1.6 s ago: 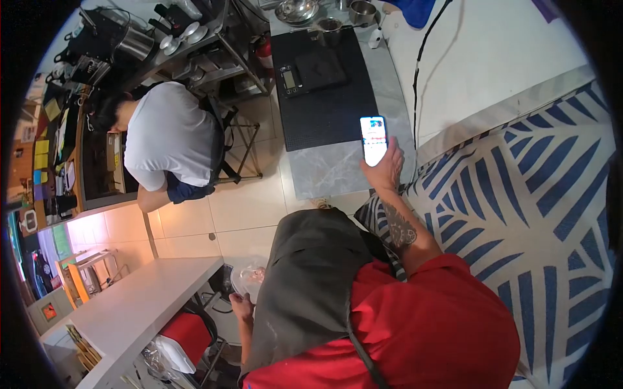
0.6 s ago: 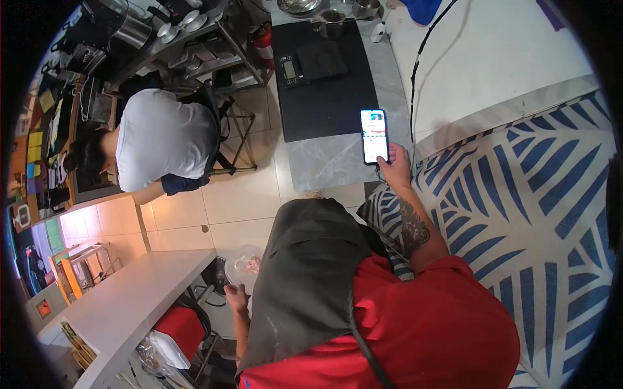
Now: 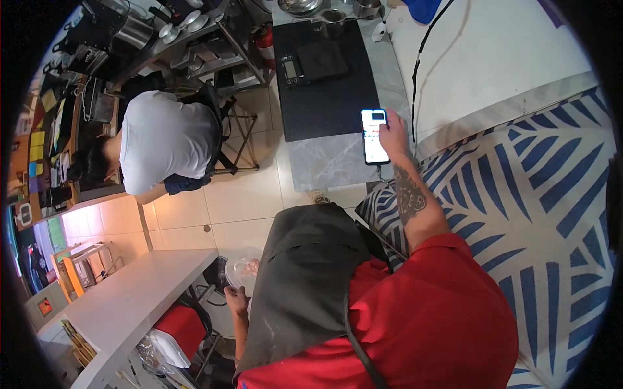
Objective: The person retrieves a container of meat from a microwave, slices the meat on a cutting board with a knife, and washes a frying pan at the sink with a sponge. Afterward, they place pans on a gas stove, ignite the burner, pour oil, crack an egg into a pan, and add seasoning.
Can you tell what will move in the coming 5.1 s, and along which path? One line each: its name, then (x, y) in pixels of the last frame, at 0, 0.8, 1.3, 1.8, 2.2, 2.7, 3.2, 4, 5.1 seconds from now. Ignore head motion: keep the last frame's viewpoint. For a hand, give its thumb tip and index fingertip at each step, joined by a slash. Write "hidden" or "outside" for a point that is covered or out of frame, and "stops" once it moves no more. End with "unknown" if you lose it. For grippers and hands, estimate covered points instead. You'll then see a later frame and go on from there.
black smartphone: (375, 136) (375, 132) (374, 132) (372, 132) (374, 120) (367, 119) (386, 111) (370, 135) (364, 133)
right hand: (384, 124)/(390, 111) (365, 137)/(388, 132) (361, 142)/(391, 133) (360, 142)/(388, 133) (361, 129)/(395, 116) (355, 130)/(388, 115) (373, 119)/(400, 109) (366, 146)/(387, 117) (357, 146)/(377, 128)

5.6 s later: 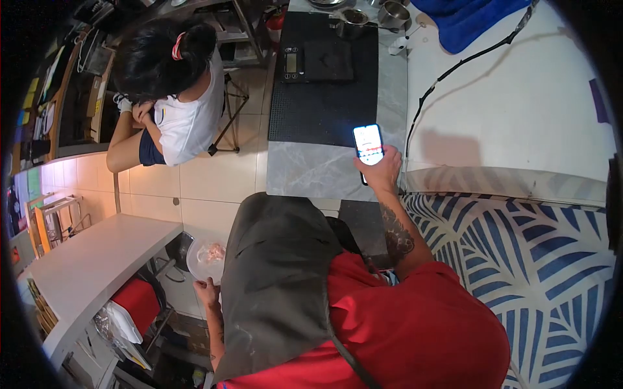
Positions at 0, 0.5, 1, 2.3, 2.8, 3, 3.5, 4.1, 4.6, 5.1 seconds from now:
clear plastic container: (206, 260) (205, 261) (209, 262) (164, 365) (148, 378) (131, 369) (104, 351) (103, 335) stops
small plastic bag of raw meat: (213, 253) (212, 254) (210, 258) hidden (145, 387) (133, 384) (105, 371) (122, 359) stops
left hand: (208, 277)/(202, 281) (208, 278)/(202, 281) (215, 281)/(211, 284) (177, 367)/(179, 368) (156, 383)/(157, 382) (138, 373)/(139, 372) (119, 352)/(118, 352) (139, 372)/(138, 371) (138, 366)/(138, 364) (132, 357)/(133, 357)
right hand: (360, 159)/(384, 148) (358, 159)/(384, 147) (280, 204)/(285, 200) (168, 365)/(167, 365) (152, 378)/(148, 375) (129, 375)/(128, 372) (102, 360)/(100, 357) (124, 348)/(121, 343) (123, 351)/(120, 349) (125, 351)/(124, 348)

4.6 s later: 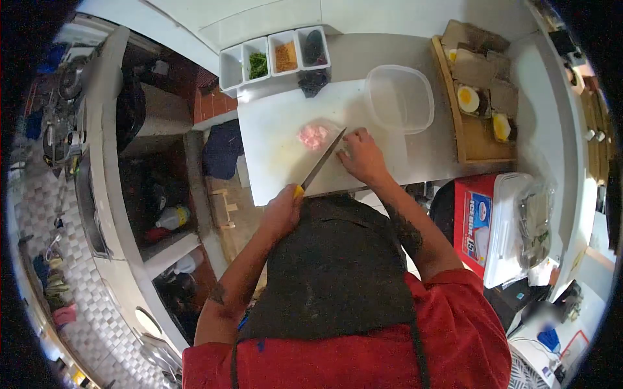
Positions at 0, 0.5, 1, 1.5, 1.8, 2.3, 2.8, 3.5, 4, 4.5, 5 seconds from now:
small plastic bag of raw meat: (313, 136) (317, 135) (328, 143) (328, 143) (328, 143) hidden hidden hidden hidden hidden hidden
yellow-handled knife: (318, 165) (332, 142) (326, 155) (283, 145) (283, 143) (283, 143) (283, 143) hidden hidden hidden hidden
strip of clear plastic: hidden hidden (360, 155) (352, 148) (360, 147) (266, 225) (198, 286) hidden hidden hidden hidden
black frying pan: hidden hidden hidden hidden hidden (93, 194) (93, 194) (93, 194) (99, 185) (84, 191) (82, 211)
small long-handled metal ladle: hidden hidden hidden hidden hidden hidden (96, 193) (96, 193) (96, 193) (93, 194) (110, 196)
left hand: (299, 197)/(295, 188) (319, 173)/(311, 169) (310, 185)/(301, 182) (281, 181)/(270, 168) (276, 194)/(265, 186) (282, 296)/(283, 295) (275, 312)/(279, 310) (101, 253)/(103, 251) (111, 224)/(111, 225) (90, 218)/(95, 223) (93, 236)/(94, 238)
right hand: (343, 150)/(348, 139) (347, 159)/(350, 154) (376, 157)/(378, 152) (370, 162)/(368, 153) (373, 167)/(370, 158) (300, 196)/(276, 191) (201, 281)/(192, 278) (126, 210)/(126, 207) (116, 163)/(115, 164) (98, 176)/(98, 175) (92, 213)/(89, 214)

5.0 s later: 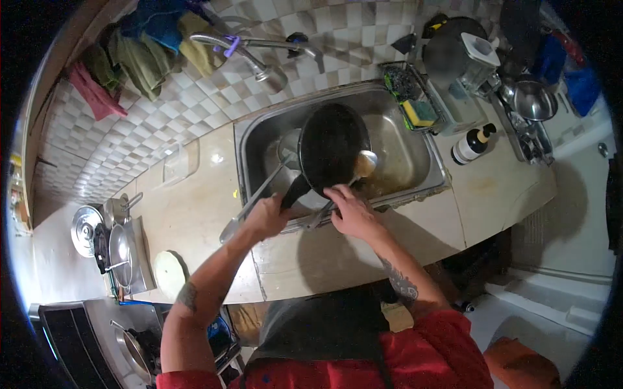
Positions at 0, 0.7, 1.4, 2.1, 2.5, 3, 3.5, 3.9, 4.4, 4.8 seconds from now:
black frying pan: (333, 150) (276, 156) (301, 155) (299, 155) (285, 161) (277, 166) (268, 169) (260, 206) (283, 238) (289, 243)
small long-handled metal ladle: (349, 184) (334, 161) stops
yellow and green sponge: (420, 112) (420, 112) (420, 112) (412, 114) (445, 68) (455, 106) (358, 134) (299, 198) (266, 242) (304, 213)
left hand: (289, 210)/(283, 200) (257, 249)/(248, 241) (293, 241)/(290, 239) (283, 254)/(278, 244) (279, 260)/(270, 253) (277, 262)/(270, 257) (261, 270)/(249, 249) (252, 302)/(253, 284) (259, 320)/(266, 307) (261, 325)/(266, 308)
right hand: (337, 211)/(332, 193) (339, 149)/(339, 161) (329, 78)/(328, 74) (391, 108)/(384, 96) (442, 78)/(442, 63) (447, 96)/(446, 85) (358, 138)/(354, 119) (305, 194)/(290, 182) (277, 254)/(268, 245) (310, 217)/(307, 213)

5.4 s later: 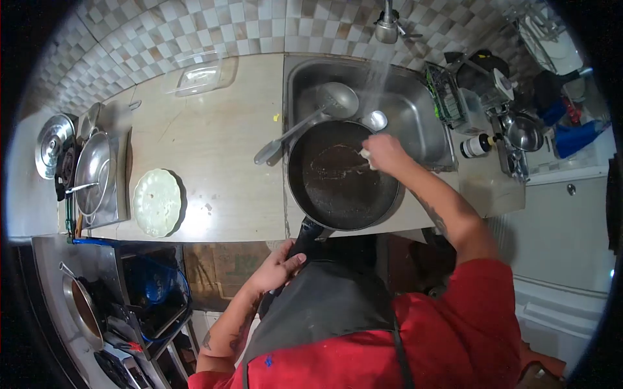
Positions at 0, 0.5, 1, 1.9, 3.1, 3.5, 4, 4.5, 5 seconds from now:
black frying pan: (344, 175) (360, 161) (342, 156) (337, 162) (407, 86) (401, 92) (404, 100) (377, 84) (337, 82)
yellow and green sponge: (367, 156) (320, 159) (357, 193) (347, 197) (456, 92) stops
left hand: (306, 256)/(306, 246) (329, 239)/(327, 234) (310, 232)/(309, 229) (313, 242)/(308, 241) (396, 159)/(388, 162) (391, 164)/(384, 166) (394, 169)/(388, 168) (376, 161)/(366, 158) (347, 174)/(331, 157)
right hand: (371, 156)/(367, 151) (320, 153)/(319, 149) (355, 198)/(355, 190) (351, 194)/(350, 188) (371, 117)/(369, 117) (378, 87)/(379, 89) (372, 76)/(374, 76) (370, 118)/(372, 117) (360, 73)/(359, 74)

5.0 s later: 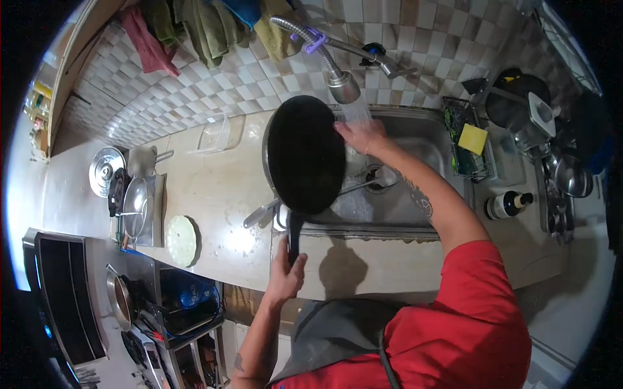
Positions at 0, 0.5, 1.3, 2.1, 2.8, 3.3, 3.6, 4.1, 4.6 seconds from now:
black frying pan: (305, 156) (382, 148) (394, 167) (385, 163) (368, 155) (361, 157) (376, 162) (384, 160) (366, 160)
left hand: (303, 255)/(295, 236) (356, 244)/(356, 232) (364, 262)/(367, 245) (367, 251)/(364, 246) (361, 244)/(355, 239) (356, 252)/(354, 239) (367, 252)/(363, 246) (367, 256)/(364, 248) (365, 249)/(360, 244)
right hand: (345, 133)/(348, 132) (365, 194)/(369, 191) (353, 152)/(352, 146) (342, 143)/(346, 140) (354, 130)/(356, 127) (378, 150)/(382, 145) (329, 154)/(333, 152) (341, 147)/(337, 141) (331, 133)/(339, 129)

